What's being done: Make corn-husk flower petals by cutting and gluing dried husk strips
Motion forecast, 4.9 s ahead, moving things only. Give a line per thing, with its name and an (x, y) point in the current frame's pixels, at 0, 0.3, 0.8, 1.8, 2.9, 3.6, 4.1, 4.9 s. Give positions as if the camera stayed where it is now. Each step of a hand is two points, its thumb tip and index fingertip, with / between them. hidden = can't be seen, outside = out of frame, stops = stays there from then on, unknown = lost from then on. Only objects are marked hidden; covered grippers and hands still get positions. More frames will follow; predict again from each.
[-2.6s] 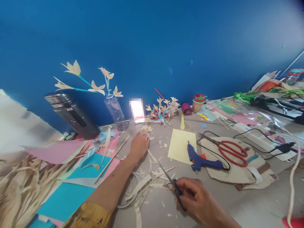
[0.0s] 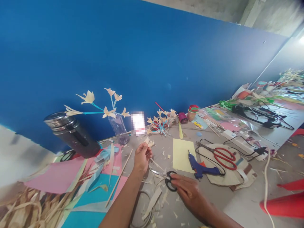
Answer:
small corn-husk flower: (149, 142) (149, 143) (150, 144) (155, 145) (154, 145) (155, 144) (152, 143) (152, 141)
left hand: (149, 144)/(147, 148) (151, 144)/(148, 149) (153, 145)/(151, 151) (157, 147)/(156, 151) (156, 147)/(155, 149) (156, 147)/(155, 150) (153, 146)/(150, 148) (154, 145)/(153, 147)
right hand: (177, 187)/(170, 186) (163, 169)/(161, 167) (151, 148)/(153, 147) (157, 146)/(158, 149) (158, 146)/(159, 147) (158, 147)/(157, 148) (159, 147)/(157, 145) (153, 149)/(156, 148)

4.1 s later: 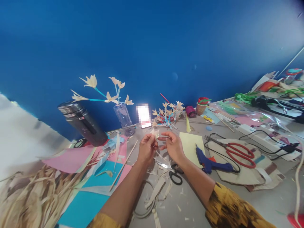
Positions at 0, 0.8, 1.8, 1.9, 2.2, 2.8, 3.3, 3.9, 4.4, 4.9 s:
small corn-husk flower: (155, 133) (156, 132) (159, 132) (160, 132) (161, 134) (161, 136) (157, 133) (153, 130) (152, 132) (136, 124)
left hand: (156, 135)/(153, 138) (157, 134)/(156, 137) (159, 135)/(157, 137) (160, 136)/(158, 138) (161, 136)/(160, 139) (162, 138)/(161, 141) (158, 136)/(156, 138) (154, 132)/(152, 136) (153, 135)/(149, 136) (139, 126)/(137, 129)
right hand: (163, 137)/(161, 136) (156, 139)/(159, 138) (159, 136)/(160, 138) (159, 136)/(160, 138) (160, 136)/(162, 140) (162, 137)/(164, 140) (165, 132)/(162, 138) (153, 150)/(154, 150) (163, 134)/(161, 134) (168, 145)/(167, 150)

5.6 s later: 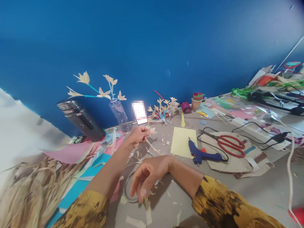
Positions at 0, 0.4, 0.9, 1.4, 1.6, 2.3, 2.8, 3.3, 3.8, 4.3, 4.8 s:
black-handled scissors: hidden hidden hidden (162, 163) (165, 161) (168, 162) (175, 155) (148, 147) (151, 155) (152, 151) (152, 151)
flat pale corn-husk strip: (149, 177) (149, 177) (149, 177) (149, 177) (153, 174) (144, 170) (140, 166) (140, 166) (147, 173) stops
left hand: (155, 132)/(149, 133) (154, 131)/(152, 134) (146, 134)/(147, 137) (140, 171)/(138, 177) (150, 176)/(148, 179) (146, 169)/(145, 163) (141, 163)/(141, 159) (141, 167)/(138, 170) (150, 173)/(144, 177) stops
right hand: (142, 199)/(132, 200) (142, 204)/(132, 204) (136, 178)/(140, 191) (164, 155)/(166, 162) (171, 161)/(172, 163) (170, 166)/(171, 168) (178, 170)/(170, 166) (141, 163)/(146, 154) (147, 172)/(148, 165) (145, 168)/(147, 160) (147, 167)/(147, 161)

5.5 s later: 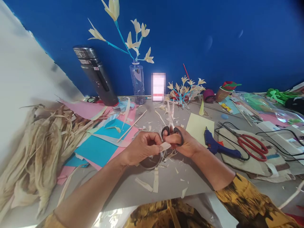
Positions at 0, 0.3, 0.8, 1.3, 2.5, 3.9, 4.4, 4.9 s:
black-handled scissors: (171, 129) (169, 128) (176, 123) (178, 120) (163, 138) (158, 142) stops
flat pale corn-husk strip: (164, 146) (161, 141) (163, 137) (160, 131) (150, 124) (144, 123) (143, 124) (142, 125)
left hand: (165, 149)/(158, 150) (166, 144)/(157, 147) (165, 141)/(158, 144) (157, 134)/(152, 136) (141, 121)/(145, 124) (146, 124)/(142, 128) (146, 125)/(140, 130) (145, 125)/(138, 128)
right hand: (166, 138)/(166, 136) (164, 142)/(163, 136) (166, 133)/(167, 129) (171, 127)/(170, 127) (157, 147)/(167, 146) (154, 148)/(158, 156) (154, 149)/(163, 158) (154, 150)/(166, 160)

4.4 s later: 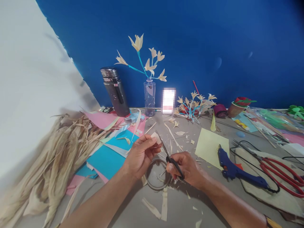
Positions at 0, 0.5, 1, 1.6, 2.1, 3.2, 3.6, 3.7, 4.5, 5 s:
right hand: (165, 166)/(173, 178) (165, 167)/(177, 179) (165, 168)/(176, 179) (165, 171)/(179, 180) (165, 173)/(180, 180) (164, 171)/(178, 181) (171, 165)/(177, 179) (172, 166)/(177, 181) (171, 168)/(180, 180) (171, 170)/(182, 181)

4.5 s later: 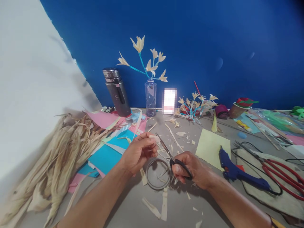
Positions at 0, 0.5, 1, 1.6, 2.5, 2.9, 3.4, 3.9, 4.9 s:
black-handled scissors: (172, 160) (172, 160) (171, 161) (171, 160) (173, 155) (182, 147) (188, 143) (173, 156) (190, 143)
flat pale corn-husk strip: (154, 139) (154, 139) (153, 139) (153, 139) (156, 139) (160, 141) (170, 151) (161, 145) (169, 149)
left hand: (157, 140)/(152, 142) (155, 138)/(149, 139) (157, 139)/(152, 141) (157, 139)/(152, 142) (158, 139)/(153, 141) (163, 143)/(156, 143) (172, 154)/(167, 154) (162, 146)/(157, 148) (168, 149)/(163, 151)
right hand: (171, 168)/(180, 180) (171, 169)/(182, 181) (170, 170)/(182, 182) (170, 168)/(182, 181) (174, 159)/(176, 176) (174, 155)/(172, 158) (175, 152)/(176, 150) (174, 160)/(172, 173) (177, 152)/(179, 148)

